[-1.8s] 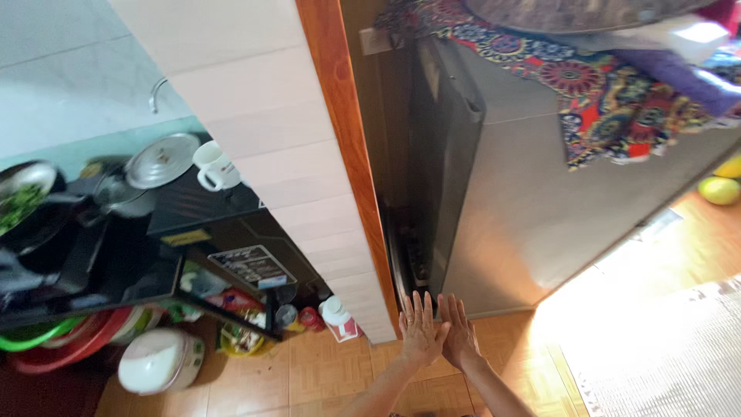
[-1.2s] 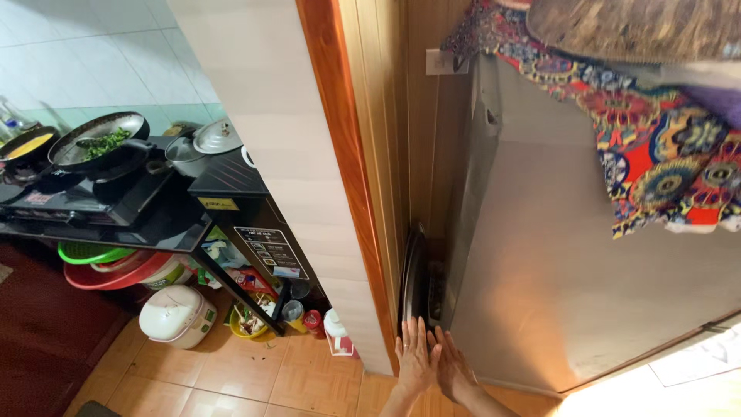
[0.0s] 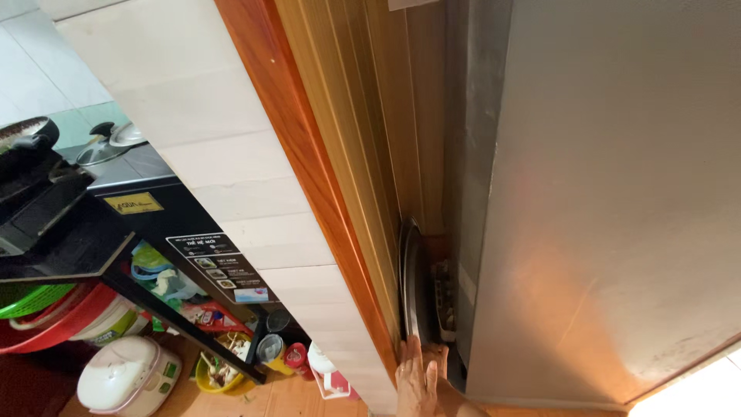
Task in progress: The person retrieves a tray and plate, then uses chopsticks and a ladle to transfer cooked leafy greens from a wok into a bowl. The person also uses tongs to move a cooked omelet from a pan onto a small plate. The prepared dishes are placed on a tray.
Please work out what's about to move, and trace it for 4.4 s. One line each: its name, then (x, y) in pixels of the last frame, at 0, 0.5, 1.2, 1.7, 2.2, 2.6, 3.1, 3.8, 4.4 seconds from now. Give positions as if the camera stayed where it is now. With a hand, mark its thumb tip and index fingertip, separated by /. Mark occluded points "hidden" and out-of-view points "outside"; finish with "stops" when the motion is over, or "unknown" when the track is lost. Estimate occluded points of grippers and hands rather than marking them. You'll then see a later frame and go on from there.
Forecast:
large round aluminium tray: (418, 290) (422, 305) (449, 376) outside outside hidden hidden outside outside
left hand: (432, 362)/(414, 338) (432, 358)/(411, 338) (449, 378)/(432, 379) outside/(436, 415) outside outside outside outside outside
right hand: (411, 383)/(417, 356) (421, 386)/(426, 375) (456, 390)/(456, 396) outside outside outside outside outside outside

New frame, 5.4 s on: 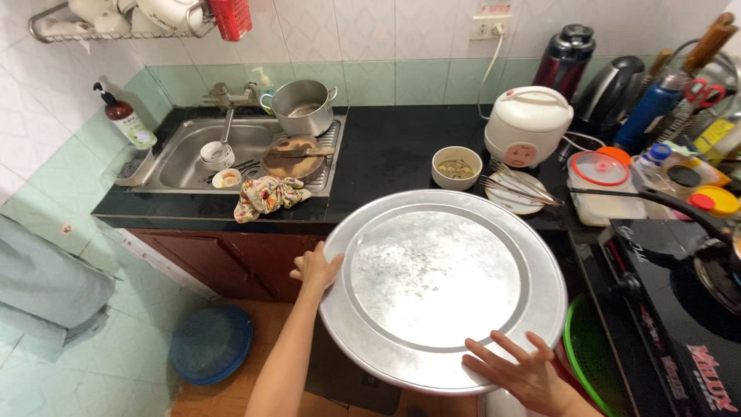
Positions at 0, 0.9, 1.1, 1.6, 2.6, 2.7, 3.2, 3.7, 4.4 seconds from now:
large round aluminium tray: (440, 287) (388, 227) (385, 220) (381, 199) (378, 208) (379, 207) (396, 183) (408, 157) (413, 152)
white bowl of soup: (456, 167) (456, 167) (456, 167) (456, 167) (469, 163) (466, 160) (462, 139) (508, 119) (521, 142)
left hand: (344, 257)/(324, 243) (317, 225)/(302, 210) (339, 220)/(320, 204) (400, 277)/(404, 233) (409, 272)/(416, 250) (413, 266)/(420, 245) (429, 243)/(435, 215) (458, 215)/(453, 184) (473, 204)/(460, 178)
right hand: (500, 367)/(466, 356) (429, 277)/(412, 267) (427, 274)/(411, 262) (422, 259)/(404, 251) (464, 169)/(463, 174) (463, 167)/(462, 172) (468, 150)/(463, 153) (518, 131)/(511, 133) (532, 152)/(527, 153)

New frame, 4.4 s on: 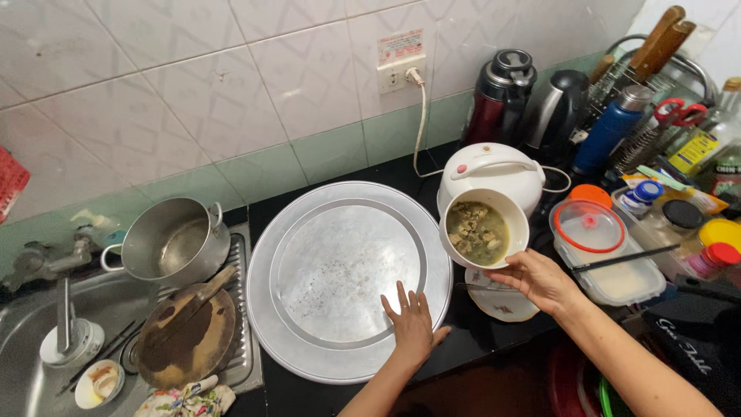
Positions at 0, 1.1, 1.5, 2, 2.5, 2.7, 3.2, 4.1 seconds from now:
white bowl of soup: (484, 229) (465, 280) (452, 276) (456, 271) (470, 273) (485, 279) (503, 285) (534, 286)
metal tongs: (484, 287) (484, 287) (504, 282) (538, 270) (555, 296) (586, 309) outside (635, 249)
small floral plate: (501, 295) (501, 295) (501, 295) (501, 295) (511, 299) (531, 314) (648, 273) (542, 248)
left hand: (448, 330)/(420, 292) (430, 289)/(434, 278) (420, 287)/(419, 276) (422, 284)/(422, 273) (440, 284)/(440, 276) (452, 286)/(453, 280) (472, 293)/(476, 285) (491, 277)/(458, 232)
right hand: (509, 257)/(500, 254) (532, 305)/(540, 283) (521, 297)/(515, 263) (529, 298)/(547, 296) (534, 323)/(541, 319) (557, 333)/(563, 328) (686, 309)/(698, 306) (580, 272)/(586, 266)

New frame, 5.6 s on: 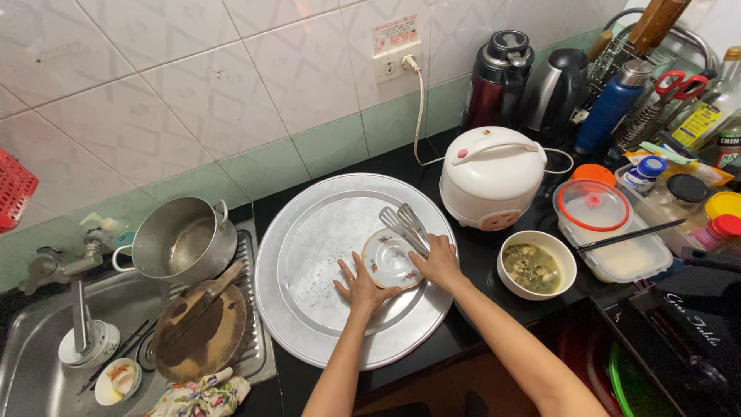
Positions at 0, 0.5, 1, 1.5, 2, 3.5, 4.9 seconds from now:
metal tongs: (411, 232) (405, 243) (402, 247) (377, 253) stops
left hand: (403, 294)/(352, 255) (407, 289)/(362, 251) (406, 295)/(367, 252) (410, 313)/(376, 260) (393, 371)/(345, 324) outside outside
right hand: (413, 258)/(429, 237) (408, 269)/(420, 239) (402, 273)/(423, 237) (439, 334)/(450, 305) (427, 377)/(427, 349) outside outside

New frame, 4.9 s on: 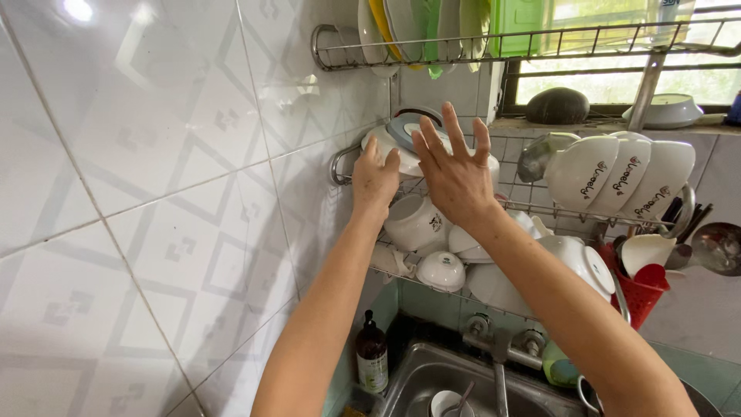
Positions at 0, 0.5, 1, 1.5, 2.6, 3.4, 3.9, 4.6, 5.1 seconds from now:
plain white deep plate: (391, 153) (389, 134) (394, 128) (397, 120) (543, 274) outside outside hidden hidden
blue-rimmed lid: (412, 133) (419, 123) (419, 104) (436, 100) (436, 151) hidden hidden hidden hidden
left hand: (397, 149)/(374, 132) (400, 138)/(394, 142) (399, 126)/(395, 127) (398, 130)/(394, 130) (470, 328)/(477, 324) outside outside unknown
right hand: (431, 163)/(418, 134) (443, 159)/(413, 149) (450, 148)/(426, 124) (459, 144)/(447, 118) (611, 232)/(530, 212) outside outside unknown

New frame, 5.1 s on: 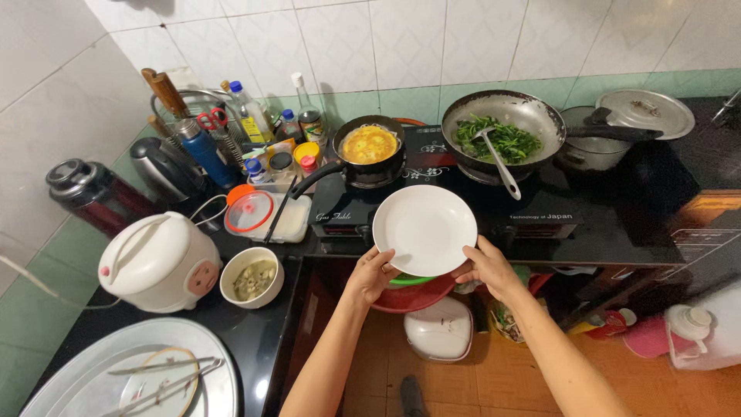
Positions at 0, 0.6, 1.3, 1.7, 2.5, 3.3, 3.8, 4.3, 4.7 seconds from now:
plain white deep plate: (424, 231) (439, 201) (441, 199) (444, 198) (451, 200) (453, 183) stops
slotted metal ladle: (497, 160) (497, 160) (497, 160) (502, 139) (555, 121) (554, 121) hidden hidden hidden
black chopsticks: (280, 208) (280, 208) (280, 208) (280, 208) (280, 208) (280, 208) (280, 208) (286, 191) (285, 189)
left hand: (391, 250)/(395, 241) (405, 207)/(400, 197) (410, 203)/(401, 190) (416, 206)/(398, 190) (425, 211)/(406, 197) (461, 212)/(445, 182) (370, 251)/(347, 231) (291, 273)/(272, 258) (269, 280)/(252, 262)
right hand: (465, 247)/(457, 239) (469, 215)/(462, 212) (524, 194)/(527, 182) (512, 178)/(506, 149) (576, 148)/(574, 139) (483, 195)/(455, 169) (376, 228)/(346, 214) (283, 229)/(268, 219) (266, 228)/(253, 217)

